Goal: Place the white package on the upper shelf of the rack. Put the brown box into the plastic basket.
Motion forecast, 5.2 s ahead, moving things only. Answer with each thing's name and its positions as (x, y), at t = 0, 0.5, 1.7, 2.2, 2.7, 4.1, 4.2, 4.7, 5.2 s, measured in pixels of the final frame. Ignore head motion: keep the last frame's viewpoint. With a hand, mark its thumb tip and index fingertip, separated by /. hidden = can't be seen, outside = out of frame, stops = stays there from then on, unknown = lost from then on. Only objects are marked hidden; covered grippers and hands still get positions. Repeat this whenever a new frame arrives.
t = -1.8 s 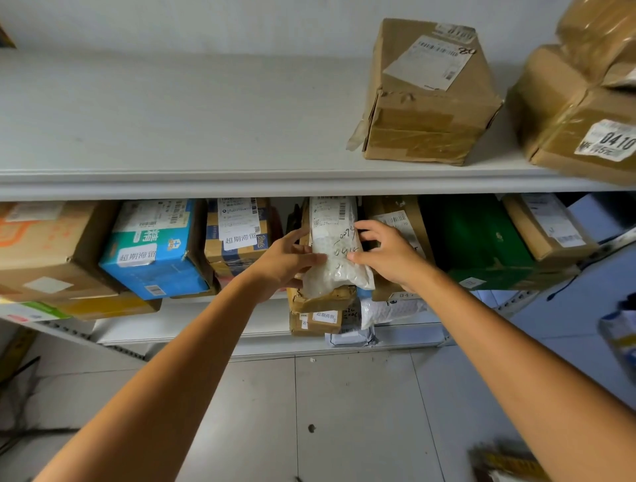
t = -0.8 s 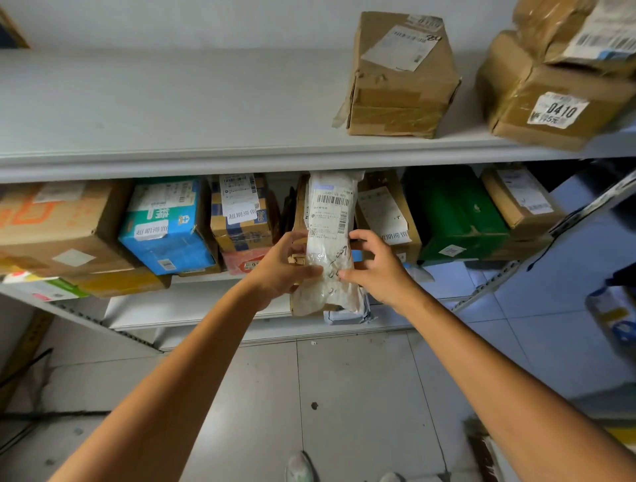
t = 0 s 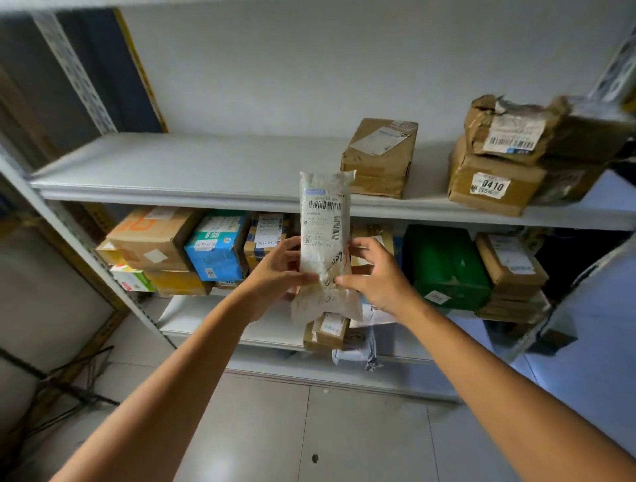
white plastic package: (325, 245) (334, 204) (324, 182) (302, 174) (276, 155) (274, 161) stops
left hand: (316, 279)/(308, 242) (325, 239)/(321, 200) (311, 229)/(309, 182) (291, 206)/(285, 167) (262, 171)/(263, 145) (270, 223)/(268, 204) (281, 241)/(278, 221) (323, 271)/(320, 256) (358, 268)/(354, 264)
right hand: (335, 280)/(346, 244) (351, 235)/(359, 201) (342, 217)/(349, 187) (320, 192)/(326, 166) (286, 170)/(297, 152) (333, 228)/(336, 213) (352, 246)/(353, 229) (393, 271)/(397, 261) (382, 270)/(393, 259)

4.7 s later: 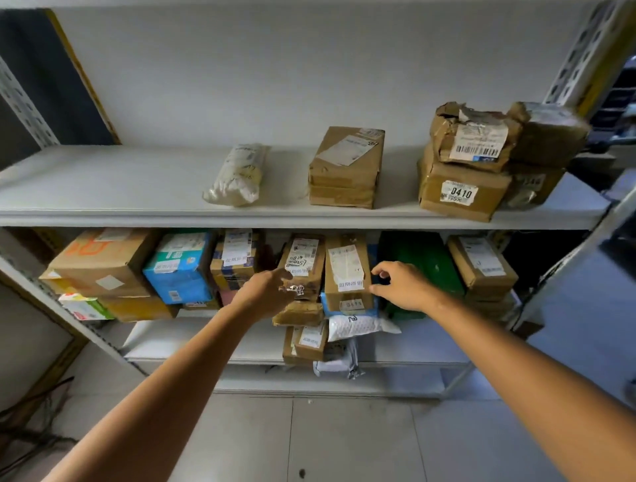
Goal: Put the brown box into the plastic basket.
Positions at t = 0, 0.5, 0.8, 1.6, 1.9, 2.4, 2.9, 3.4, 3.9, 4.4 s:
long brown box with white label: (348, 272) (348, 272) (348, 267) (479, 300) (533, 325) (603, 440) outside hidden hidden hidden
left hand: (295, 292)/(292, 275) (333, 284)/(329, 278) (333, 295)/(327, 275) (454, 333)/(446, 298) (499, 345)/(501, 315) (540, 436)/(567, 405) outside unknown
right hand: (368, 287)/(371, 275) (357, 284)/(368, 271) (359, 290)/(370, 273) (495, 345)/(517, 317) (540, 369)/(569, 351) (564, 474)/outside outside unknown

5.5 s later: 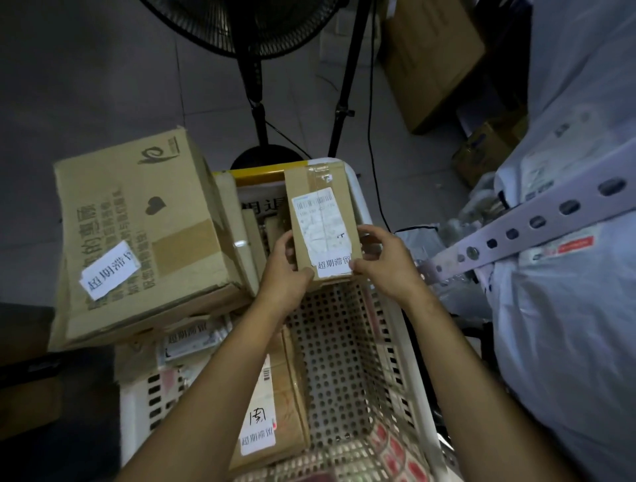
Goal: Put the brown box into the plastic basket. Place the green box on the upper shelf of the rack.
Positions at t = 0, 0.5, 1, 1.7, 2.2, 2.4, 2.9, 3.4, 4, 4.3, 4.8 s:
long brown box with white label: (323, 226) (329, 245) (329, 245) hidden hidden hidden hidden hidden hidden hidden hidden
left hand: (310, 272)/(292, 231) (322, 263)/(311, 222) unknown
right hand: (353, 264)/(355, 230) (362, 236)/(370, 208) unknown

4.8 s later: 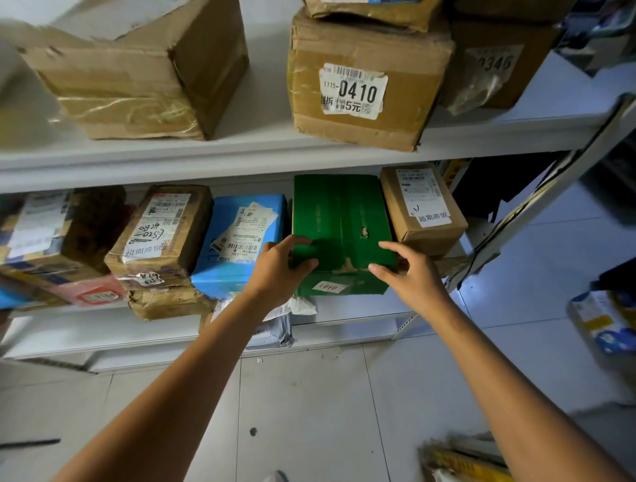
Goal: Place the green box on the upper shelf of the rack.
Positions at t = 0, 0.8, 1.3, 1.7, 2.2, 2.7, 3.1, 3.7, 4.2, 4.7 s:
green cardboard box: (341, 234) (342, 238) (349, 288) (317, 398) outside outside hidden hidden hidden hidden
left hand: (313, 260)/(308, 240) (308, 268)/(298, 235) (299, 317)/(282, 269) (260, 422)/(251, 352) outside/(203, 420) outside/(76, 451) unknown
right hand: (371, 265)/(378, 242) (388, 260)/(396, 226) (413, 313)/(419, 261) (393, 438)/(412, 367) outside/(457, 480) outside/(531, 448) outside/(555, 424) outside/(366, 370) unknown

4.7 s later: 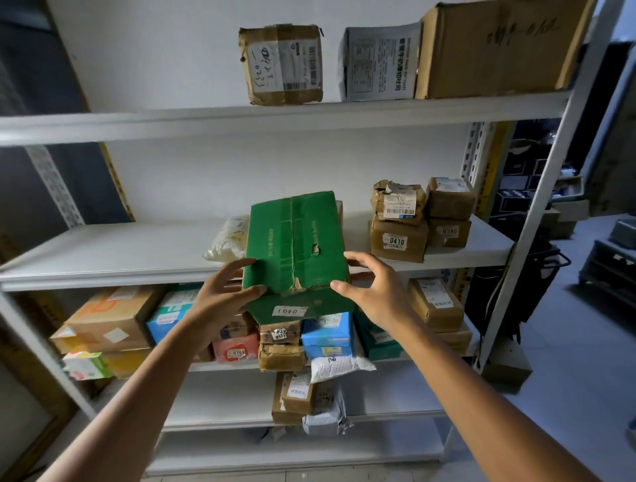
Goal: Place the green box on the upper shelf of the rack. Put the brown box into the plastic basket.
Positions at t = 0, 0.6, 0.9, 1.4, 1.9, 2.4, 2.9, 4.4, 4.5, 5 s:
green cardboard box: (296, 257) (230, 228) (189, 218) (141, 216) (146, 221) (149, 227) (148, 228) hidden hidden hidden
left hand: (264, 291)/(257, 260) (200, 256)/(194, 231) (161, 245)/(152, 223) (113, 236)/(106, 218) (122, 231)/(123, 219) (125, 231)/(126, 223) (123, 269)/(120, 257) (364, 324)/(365, 311) (381, 321)/(380, 310) (422, 321)/(418, 312)
right hand: (334, 282)/(345, 254) (267, 246)/(276, 222) (227, 233)/(231, 212) (176, 226)/(183, 210) (174, 226)/(184, 214) (176, 228)/(185, 218) (187, 262)/(194, 250) (429, 330)/(436, 322) (446, 330)/(450, 323) (466, 326)/(470, 320)

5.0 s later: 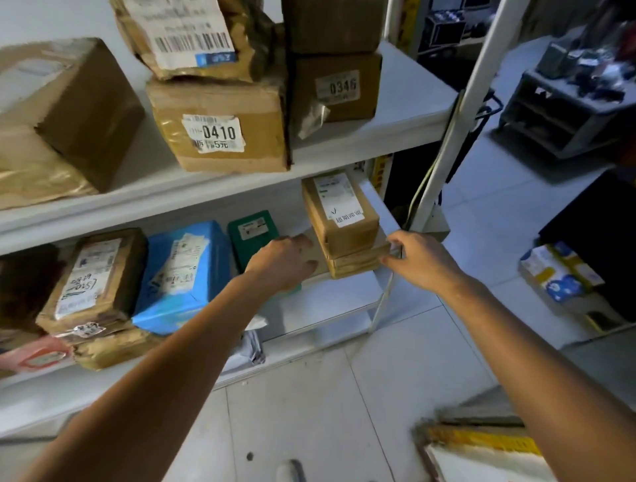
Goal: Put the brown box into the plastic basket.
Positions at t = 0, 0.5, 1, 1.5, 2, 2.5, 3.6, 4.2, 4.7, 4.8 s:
small brown box with check-marked label: (339, 208) (340, 208) (342, 209) (345, 265) outside hidden hidden hidden hidden hidden
left hand: (316, 261)/(311, 244) (339, 222)/(318, 213) (328, 240)/(310, 208) (301, 302)/(308, 251) outside unknown
right hand: (379, 257)/(386, 241) (362, 214)/(370, 203) (360, 235)/(371, 211) (343, 314)/(370, 291) outside unknown

